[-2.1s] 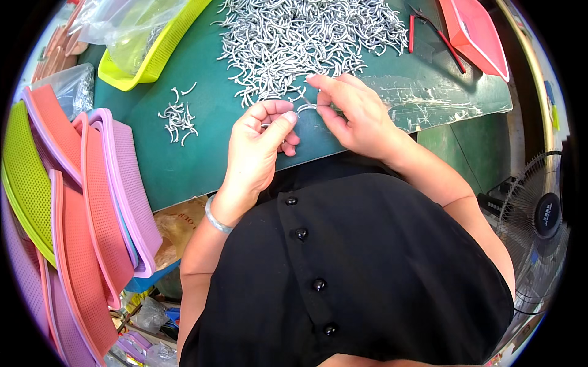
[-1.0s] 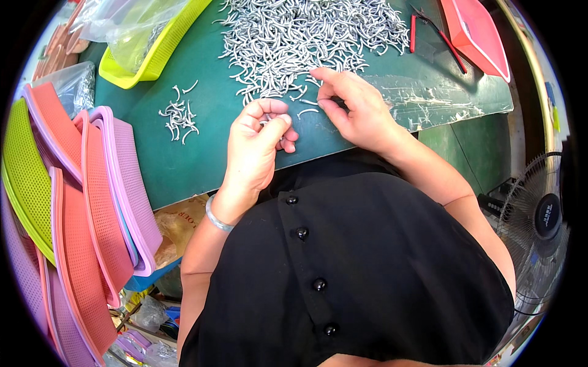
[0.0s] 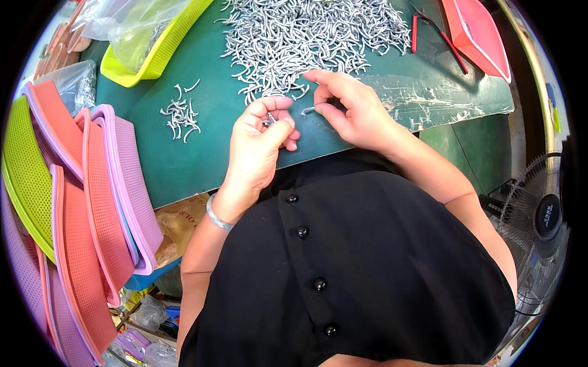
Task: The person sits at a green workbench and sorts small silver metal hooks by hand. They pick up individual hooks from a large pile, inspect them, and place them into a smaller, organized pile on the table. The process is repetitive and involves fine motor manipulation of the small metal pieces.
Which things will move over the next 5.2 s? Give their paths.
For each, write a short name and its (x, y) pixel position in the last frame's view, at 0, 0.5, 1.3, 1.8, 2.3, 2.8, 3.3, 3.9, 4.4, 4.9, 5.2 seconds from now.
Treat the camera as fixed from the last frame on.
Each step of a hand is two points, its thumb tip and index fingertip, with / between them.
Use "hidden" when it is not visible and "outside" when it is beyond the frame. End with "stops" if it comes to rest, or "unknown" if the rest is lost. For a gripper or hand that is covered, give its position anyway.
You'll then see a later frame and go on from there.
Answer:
bunch of small silver hooks: (269, 121) (269, 121) (277, 134) (272, 129) (269, 126) (266, 124) (283, 121) hidden hidden hidden hidden
curved silver hook: (308, 110) (296, 116) hidden hidden hidden hidden hidden hidden hidden hidden hidden
curved silver hook: hidden hidden hidden hidden hidden (299, 107) (301, 113) (306, 116) (307, 124) stops
left hand: (289, 117)/(288, 102) (292, 113)/(294, 105) (281, 113)/(284, 108) (285, 112)/(286, 108) (288, 111)/(286, 106) (288, 108)/(286, 105) (298, 118)/(293, 114) (296, 121)/(294, 117) (298, 126)/(299, 122) (297, 132)/(298, 128) (300, 131)/(302, 119)
right hand: (321, 105)/(305, 76) (319, 100)/(295, 79) (324, 97)/(306, 74) (317, 104)/(297, 80) (310, 97)/(286, 73) (314, 103)/(291, 79) (310, 106)/(291, 79) (321, 96)/(300, 74) (323, 100)/(303, 81) (311, 104)/(295, 77) (310, 102)/(291, 76)

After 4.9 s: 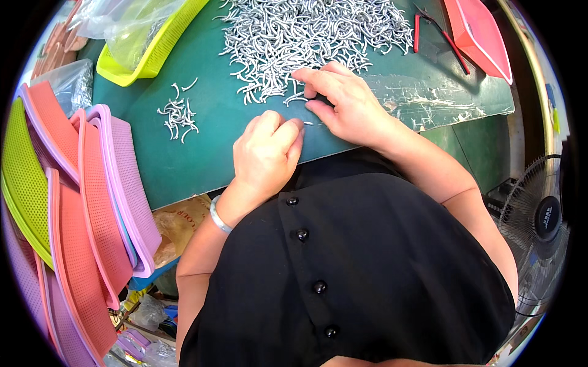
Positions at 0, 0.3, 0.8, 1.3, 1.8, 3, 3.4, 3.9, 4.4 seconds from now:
curved silver hook: (296, 100) (298, 104) (302, 114) (303, 118) hidden hidden hidden hidden hidden
left hand: (296, 132)/(298, 127) (300, 130)/(302, 118) (292, 120)/(293, 115) (292, 125)/(295, 119) (295, 117)/(292, 107) (296, 131)/(292, 119) (294, 117)/(286, 115) (291, 118)/(288, 111) (289, 120)/(290, 116)
right hand: (311, 102)/(294, 75) (310, 100)/(291, 74) (316, 95)/(297, 69) (309, 95)/(288, 73) (307, 97)/(286, 74) (315, 96)/(283, 81) (309, 97)/(286, 78) (303, 104)/(277, 81) (324, 105)/(303, 74)

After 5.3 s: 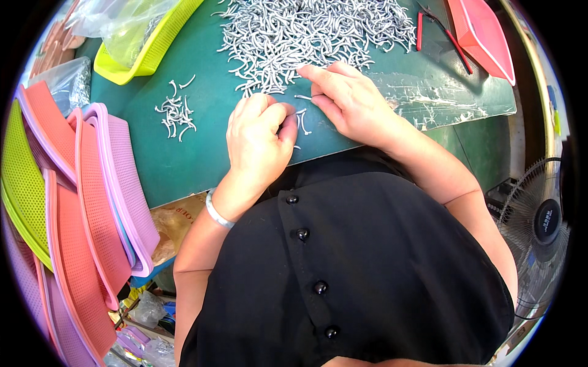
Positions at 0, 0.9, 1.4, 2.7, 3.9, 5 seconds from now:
left hand: (289, 118)/(290, 115) (296, 123)/(300, 110) (296, 122)/(297, 116) (289, 115)/(291, 109) (282, 108)/(287, 97) (280, 114)/(297, 103)
right hand: (317, 99)/(299, 68) (316, 86)/(292, 64) (312, 97)/(290, 77) (311, 90)/(286, 65) (316, 100)/(291, 83) (315, 91)/(291, 68)

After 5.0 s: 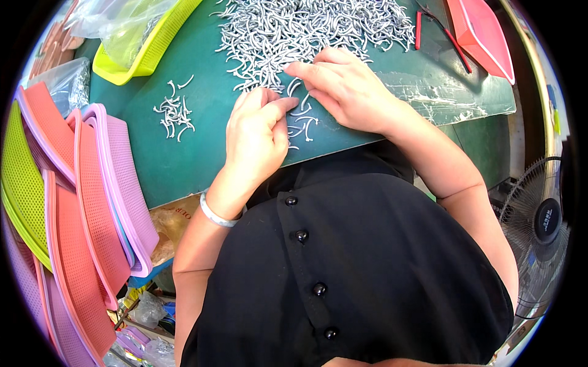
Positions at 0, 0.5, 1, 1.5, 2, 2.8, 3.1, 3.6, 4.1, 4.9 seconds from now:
left hand: (279, 114)/(295, 103) (275, 115)/(285, 105) (290, 110)/(286, 103) (287, 108)/(285, 102) (285, 112)/(286, 108) (283, 116)/(286, 111) (291, 112)/(282, 99) (283, 112)/(281, 106) (275, 115)/(272, 111) (274, 110)/(271, 102)
right hand: (313, 91)/(289, 68) (310, 84)/(283, 61) (305, 90)/(279, 70) (301, 90)/(274, 70) (311, 85)/(282, 60) (305, 89)/(279, 62) (305, 92)/(275, 66) (303, 102)/(267, 73) (292, 81)/(262, 59) (325, 65)/(295, 39)

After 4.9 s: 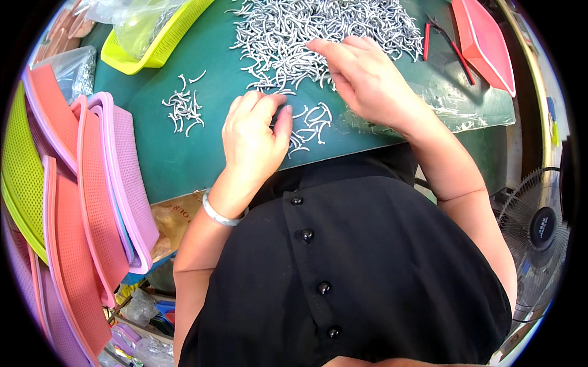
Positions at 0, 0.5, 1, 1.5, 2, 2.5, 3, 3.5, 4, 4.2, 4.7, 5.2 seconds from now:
left hand: (285, 111)/(282, 103) (291, 109)/(290, 103) (284, 113)/(286, 107) (288, 116)/(286, 113) (288, 116)/(289, 109) (292, 109)/(289, 107) (292, 112)/(292, 108) (290, 119)/(294, 109) (294, 121)/(300, 108) (291, 117)/(298, 105) (292, 117)/(296, 105) (291, 121)/(300, 109)
right hand: (338, 70)/(312, 43) (319, 92)/(294, 58) (323, 82)/(297, 56) (316, 88)/(292, 68) (310, 87)/(284, 69) (309, 99)/(279, 70) (310, 101)/(277, 74) (313, 90)/(285, 73) (322, 88)/(297, 71) (325, 92)/(297, 71) (321, 96)/(295, 78) (320, 97)/(296, 77)

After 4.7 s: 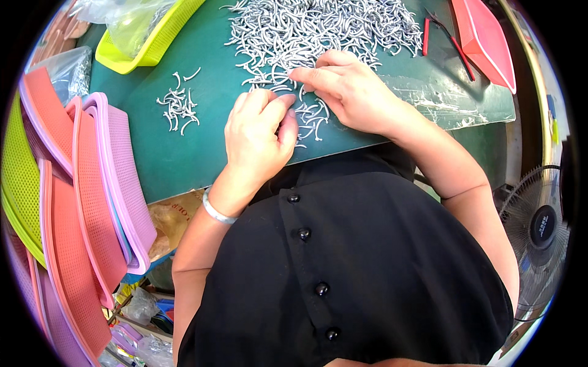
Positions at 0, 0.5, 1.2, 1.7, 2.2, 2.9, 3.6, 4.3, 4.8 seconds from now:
left hand: (289, 114)/(292, 100) (288, 117)/(297, 104) (288, 119)/(295, 106) (284, 114)/(291, 102) (286, 117)/(291, 101) (287, 113)/(293, 99) (279, 110)/(283, 96) (258, 118)/(264, 105) (274, 136)/(271, 118)
right hand: (318, 92)/(291, 74) (317, 93)/(293, 72) (312, 95)/(295, 78) (310, 93)/(285, 79) (301, 88)/(276, 70) (321, 74)/(286, 61) (315, 95)/(285, 79) (311, 95)/(286, 76) (319, 120)/(297, 103)

